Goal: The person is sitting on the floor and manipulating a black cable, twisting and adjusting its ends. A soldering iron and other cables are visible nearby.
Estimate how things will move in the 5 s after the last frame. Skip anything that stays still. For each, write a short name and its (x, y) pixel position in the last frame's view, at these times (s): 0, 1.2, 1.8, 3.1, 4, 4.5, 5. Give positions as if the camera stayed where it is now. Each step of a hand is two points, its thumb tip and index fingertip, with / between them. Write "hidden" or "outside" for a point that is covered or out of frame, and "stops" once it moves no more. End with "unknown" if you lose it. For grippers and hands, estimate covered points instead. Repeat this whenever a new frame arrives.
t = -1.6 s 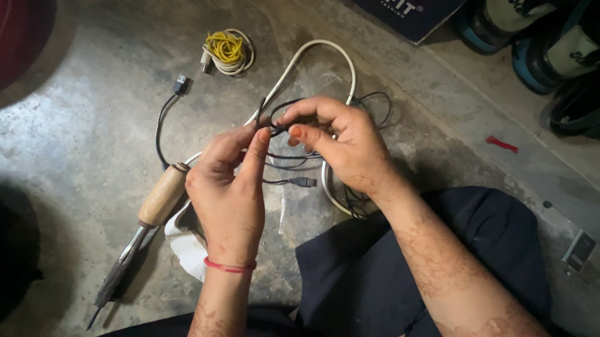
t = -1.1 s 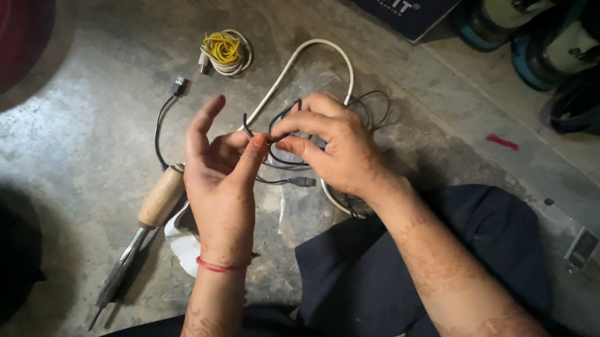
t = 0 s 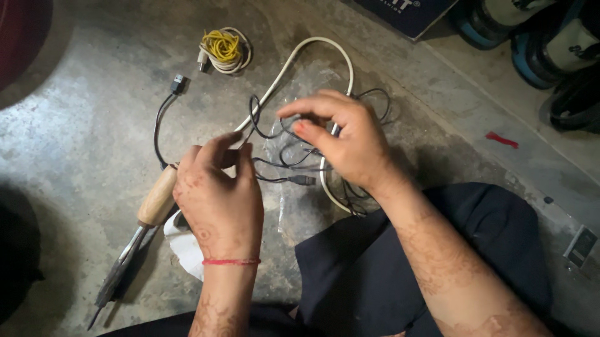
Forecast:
black cable: (267, 136) (303, 134) (285, 100) (266, 155) (292, 133) (280, 141) (285, 144)
left hand: (245, 146)/(237, 138) (281, 148)/(296, 136) (240, 131)/(250, 131) (253, 140)/(252, 129) (272, 148)/(278, 133) (274, 147)/(275, 145) (273, 146)/(289, 149)
right hand: (296, 130)/(285, 115) (297, 146)/(291, 121) (306, 121)/(294, 92) (275, 162)/(274, 156) (290, 136)/(290, 122) (288, 139)/(283, 132) (295, 138)/(292, 129)

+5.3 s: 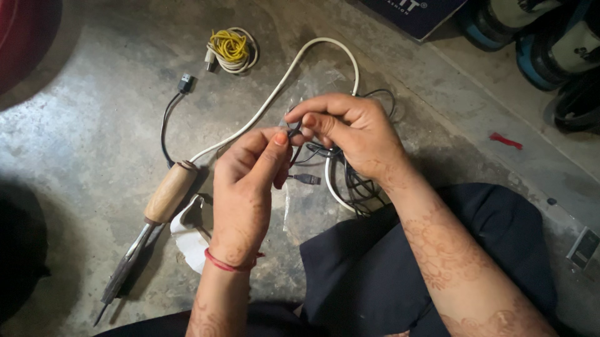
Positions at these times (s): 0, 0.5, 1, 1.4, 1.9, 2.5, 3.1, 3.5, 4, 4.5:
black cable: (293, 133) (293, 132) (254, 115) (253, 120) (262, 121) (284, 124) (295, 131) (290, 131) (276, 129) (273, 129)
left hand: (281, 135)/(299, 138) (293, 149)/(297, 119) (272, 132)/(243, 88) (268, 143)/(249, 97) (264, 143)/(258, 105) (284, 145)/(280, 115) (282, 143)/(285, 130) (275, 137)/(294, 132) (265, 129)/(274, 129) (254, 125)/(271, 135)
right hand: (306, 119)/(293, 116) (298, 141)/(292, 144) (276, 157)/(262, 145) (275, 174)/(281, 170) (291, 155)/(288, 156) (297, 129)/(294, 122) (307, 111)/(301, 105) (303, 116)/(295, 113) (292, 126)/(281, 123) (285, 138)/(282, 132)

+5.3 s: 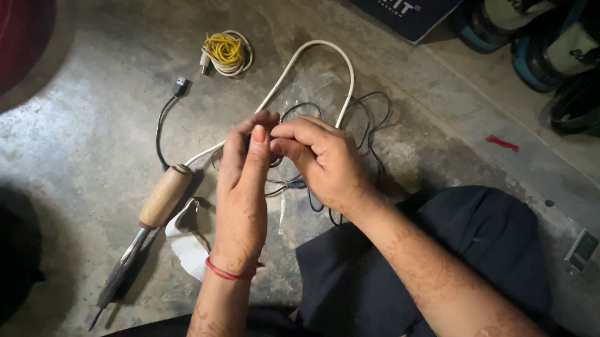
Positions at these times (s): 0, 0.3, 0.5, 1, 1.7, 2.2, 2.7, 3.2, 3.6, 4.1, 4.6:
black cable: (273, 155) (252, 147) (247, 145) (234, 145) (257, 152) (254, 151) (244, 145) (272, 144) (270, 145) (280, 139) (265, 146)
left hand: (258, 136)/(270, 117) (269, 140)/(270, 130) (262, 139)/(263, 133) (243, 135)/(251, 133) (242, 137)/(254, 132) (234, 136)/(250, 135) (255, 135)/(251, 127) (269, 153)/(257, 108) (272, 151)/(258, 116) (272, 152)/(276, 136) (257, 144)/(258, 134)
right hand: (276, 142)/(275, 135) (279, 149)/(271, 139) (273, 149)/(267, 141) (265, 157)/(259, 138) (266, 164)/(259, 136) (267, 165)/(259, 135) (293, 150)/(271, 131) (291, 145)/(277, 130) (283, 148)/(271, 129) (289, 138)/(288, 130) (279, 143)/(272, 129)

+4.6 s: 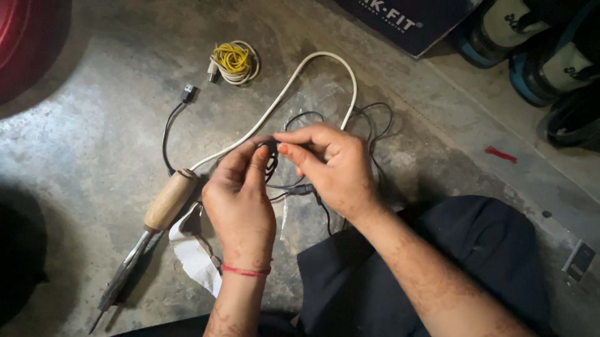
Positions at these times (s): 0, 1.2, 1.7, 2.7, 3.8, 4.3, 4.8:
black cable: (271, 153) (223, 168) (264, 179) (257, 173) (293, 160) (289, 163) (282, 151)
left hand: (263, 151)/(264, 141) (202, 157)/(211, 146) (193, 141)/(212, 154) (215, 141)/(231, 127) (286, 175)/(267, 120) (294, 173)/(283, 137) (291, 160)/(279, 155)
right hand: (284, 150)/(278, 136) (269, 178)/(264, 169) (267, 190)/(261, 148) (264, 179)/(264, 161) (294, 145)/(291, 143) (288, 153)/(291, 154) (293, 150)/(287, 147)

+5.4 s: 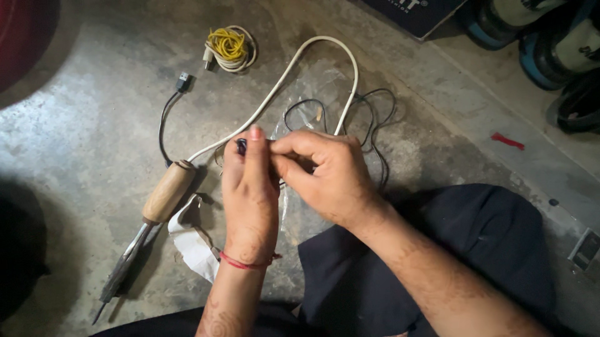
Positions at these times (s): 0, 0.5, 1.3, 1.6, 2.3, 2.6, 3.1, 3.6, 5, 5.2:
black cable: (244, 147) (246, 161) (235, 168) (235, 168) (258, 127) (279, 128) (281, 138) (281, 139) (268, 140) (261, 141)
left hand: (258, 138)/(266, 142) (207, 139)/(238, 145) (175, 137)/(217, 154) (184, 135)/(226, 144) (258, 141)/(219, 85) (276, 151)/(264, 93) (287, 158)/(275, 128) (290, 156)/(273, 131) (277, 143)/(269, 144) (265, 144)/(267, 147)
right hand: (277, 160)/(273, 151) (259, 173)/(275, 162) (256, 193)/(265, 145) (254, 190)/(246, 150) (283, 140)/(282, 123) (292, 140)/(284, 129) (284, 144)/(281, 131) (291, 145)/(282, 134) (284, 137)/(290, 144) (282, 146)/(286, 150)

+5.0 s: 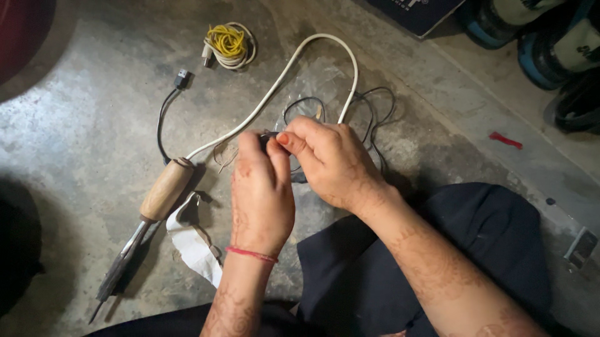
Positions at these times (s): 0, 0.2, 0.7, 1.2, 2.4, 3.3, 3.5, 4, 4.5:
black cable: (268, 139) (261, 140) (245, 145) (248, 158) (245, 163) (285, 128) (279, 131) stops
left hand: (277, 142)/(269, 143) (265, 143)/(267, 146) (261, 135)/(259, 140) (212, 135)/(231, 137) (198, 123)/(229, 90) (272, 166)/(260, 99) (278, 157)/(261, 105) (286, 153)/(272, 129) (279, 146)/(271, 140)
right hand: (285, 136)/(289, 143) (282, 145)/(286, 149) (282, 153)/(286, 156) (267, 170)/(277, 167) (262, 175)/(250, 141) (304, 129)/(294, 114) (294, 136)/(287, 123) (288, 138)/(285, 129) (288, 132)/(283, 130)

